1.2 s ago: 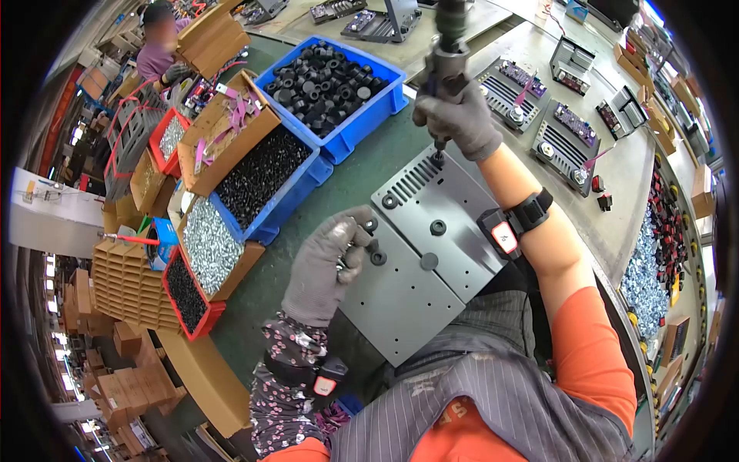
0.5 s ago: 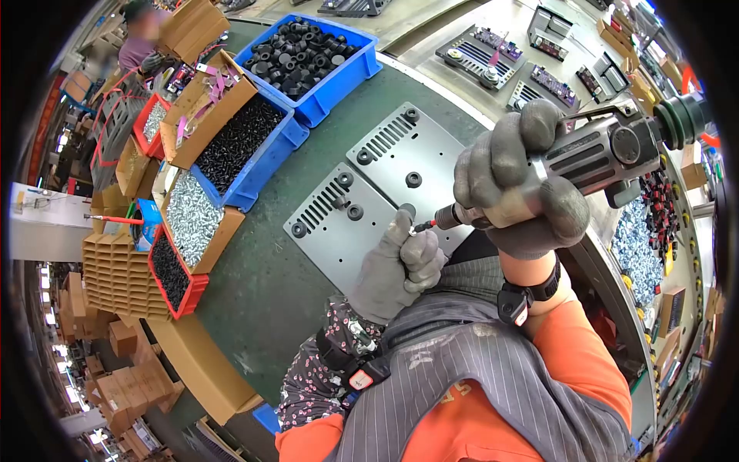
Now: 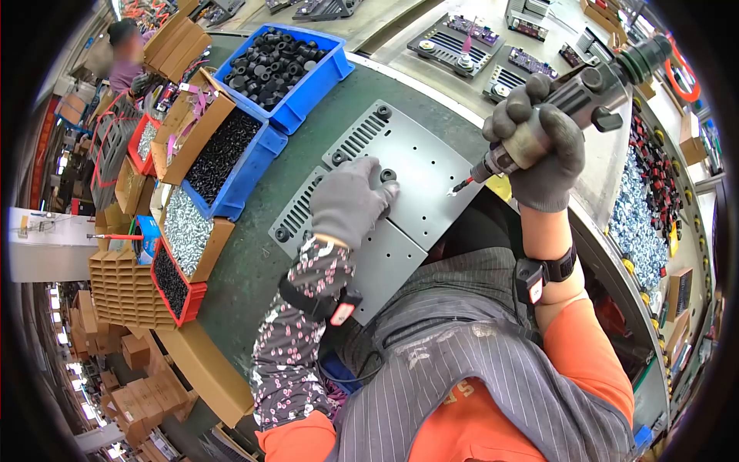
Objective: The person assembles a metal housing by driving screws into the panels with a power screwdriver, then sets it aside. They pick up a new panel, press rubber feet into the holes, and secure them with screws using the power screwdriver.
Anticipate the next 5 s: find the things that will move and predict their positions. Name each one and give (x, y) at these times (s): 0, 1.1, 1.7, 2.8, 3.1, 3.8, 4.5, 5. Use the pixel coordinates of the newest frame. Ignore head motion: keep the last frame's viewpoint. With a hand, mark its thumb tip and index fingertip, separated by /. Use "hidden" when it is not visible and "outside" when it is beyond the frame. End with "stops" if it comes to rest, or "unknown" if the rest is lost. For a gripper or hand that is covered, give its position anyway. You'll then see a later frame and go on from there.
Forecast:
power screwdriver: (566, 110) (507, 91) (530, 148) (523, 138) (534, 148) (465, 158) (501, 160) (437, 197)
black rubber foot: (388, 177) (473, 176) hidden hidden hidden hidden hidden hidden
black rubber foot: (375, 209) (375, 209) (375, 209) (371, 211) (402, 225) hidden hidden hidden
handful of small silver screws: hidden hidden (359, 276) hidden hidden hidden (335, 253) hidden
left hand: (394, 173)/(371, 157) (453, 162)/(445, 148) (360, 238)/(381, 230) (384, 219)/(367, 196) (409, 221)/(397, 206) (428, 240)/(414, 230) (334, 233)/(351, 216) (339, 250)/(365, 252)
right hand: (557, 114)/(530, 83) (465, 139)/(460, 106) (481, 193)/(472, 120) (525, 144)/(498, 111) (506, 167)/(490, 127) (403, 216)/(423, 200) (439, 226)/(425, 149) (377, 249)/(382, 169)

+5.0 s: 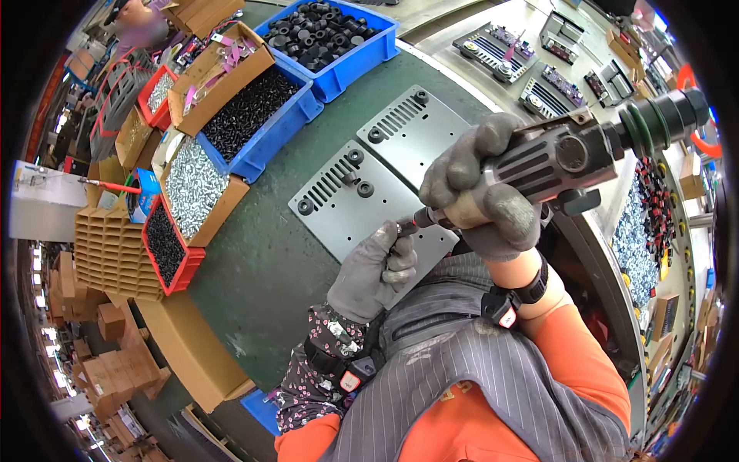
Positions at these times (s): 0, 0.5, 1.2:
power screwdriver: (548, 162) (554, 146) (539, 186)
black rubber foot: (365, 188) (365, 188) (443, 240)
left hand: (384, 221)/(409, 227) (387, 215)/(364, 205) (448, 250)/(434, 237)
right hand: (494, 200)/(488, 132) (531, 166)/(518, 120) (461, 222)/(468, 185)

